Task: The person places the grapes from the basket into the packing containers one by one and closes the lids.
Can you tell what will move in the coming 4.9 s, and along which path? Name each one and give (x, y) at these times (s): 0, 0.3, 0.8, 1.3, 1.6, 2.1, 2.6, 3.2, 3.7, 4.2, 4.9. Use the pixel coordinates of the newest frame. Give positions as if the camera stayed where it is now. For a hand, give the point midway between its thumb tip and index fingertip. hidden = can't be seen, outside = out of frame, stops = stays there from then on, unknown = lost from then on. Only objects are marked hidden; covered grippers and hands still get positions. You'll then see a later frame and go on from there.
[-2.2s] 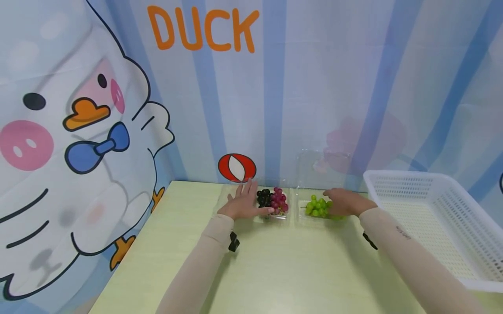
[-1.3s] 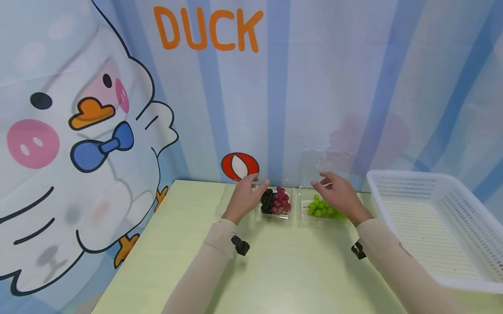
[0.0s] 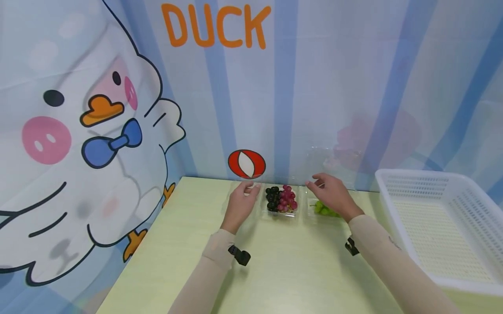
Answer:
left hand: (257, 182) (257, 187) (253, 191) (253, 196) (252, 198) (251, 202) (250, 205) (246, 204) (241, 203) (239, 200) (240, 194)
right hand: (303, 178) (300, 178) (296, 177) (293, 178) (292, 177) (292, 178) (291, 178) (290, 178) (291, 176) (289, 178) (290, 184)

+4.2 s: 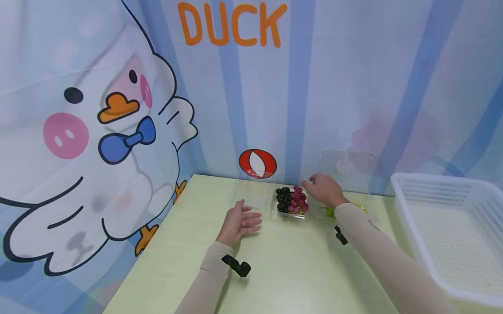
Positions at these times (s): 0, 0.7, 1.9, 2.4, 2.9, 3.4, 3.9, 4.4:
left hand: (249, 200) (250, 194) (261, 186) (265, 187) (268, 188) (272, 190) (275, 192) (276, 194)
right hand: (300, 179) (301, 186) (301, 184) (302, 184) (302, 181) (302, 177) (302, 180) (305, 169)

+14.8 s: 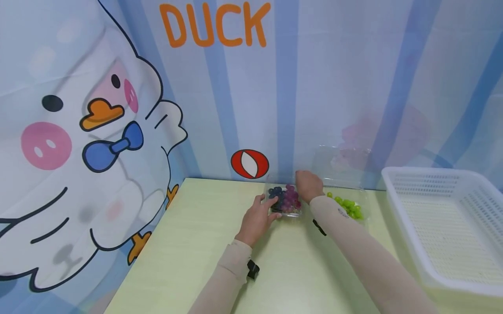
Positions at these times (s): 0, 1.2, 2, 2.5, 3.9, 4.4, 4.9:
right hand: (295, 182) (295, 183) (296, 190) (295, 194) (298, 206) stops

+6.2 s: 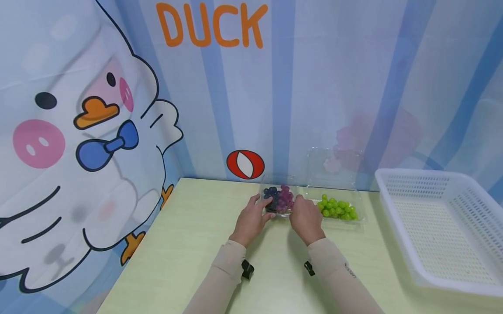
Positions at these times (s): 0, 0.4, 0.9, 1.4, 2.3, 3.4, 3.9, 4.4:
right hand: (292, 205) (292, 206) (291, 206) (289, 208) (290, 209) (294, 199) (298, 190) (310, 185)

